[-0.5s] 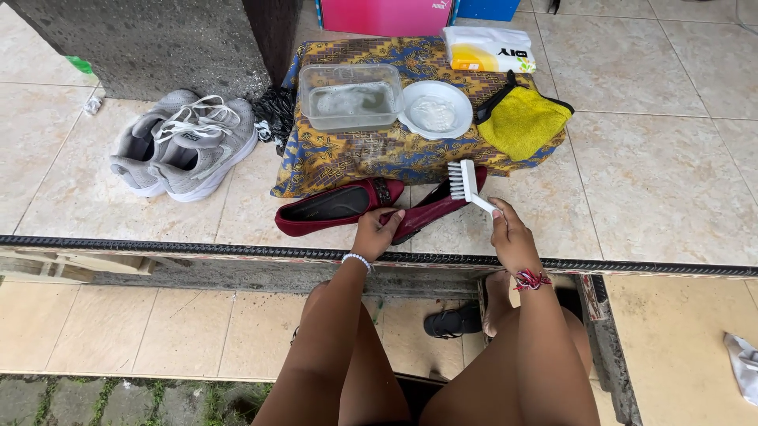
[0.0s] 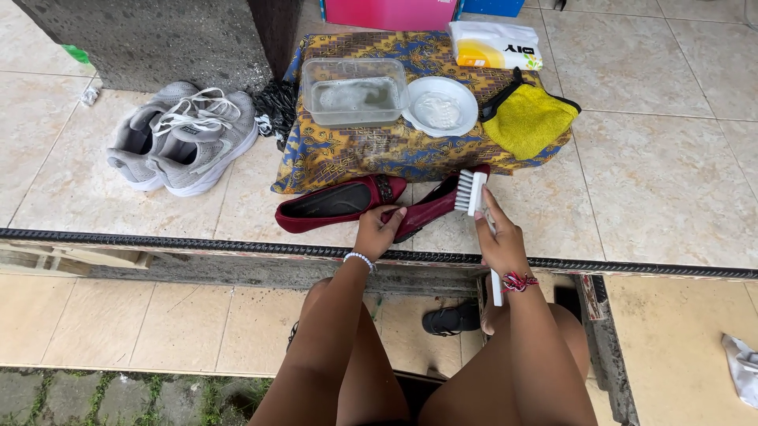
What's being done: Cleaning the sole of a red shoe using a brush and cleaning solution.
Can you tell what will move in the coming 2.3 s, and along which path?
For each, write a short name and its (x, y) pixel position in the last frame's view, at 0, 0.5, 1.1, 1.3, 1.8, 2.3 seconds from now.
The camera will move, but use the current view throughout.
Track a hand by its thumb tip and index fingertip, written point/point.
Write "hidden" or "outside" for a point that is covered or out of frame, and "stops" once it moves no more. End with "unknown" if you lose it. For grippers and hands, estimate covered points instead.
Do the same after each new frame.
white scrub brush: (476, 209) (447, 219) (420, 234) (486, 201) (442, 226) (491, 202)
left hand: (400, 210)/(403, 210) (397, 209)/(400, 211) (393, 210)/(400, 208) (395, 213)/(403, 213) (402, 211)/(412, 209) (410, 218)/(417, 218)
right hand: (482, 220)/(482, 189) (451, 230)/(448, 201) (427, 249)/(421, 218) (483, 208)/(486, 181) (444, 238)/(442, 209) (487, 209)/(494, 187)

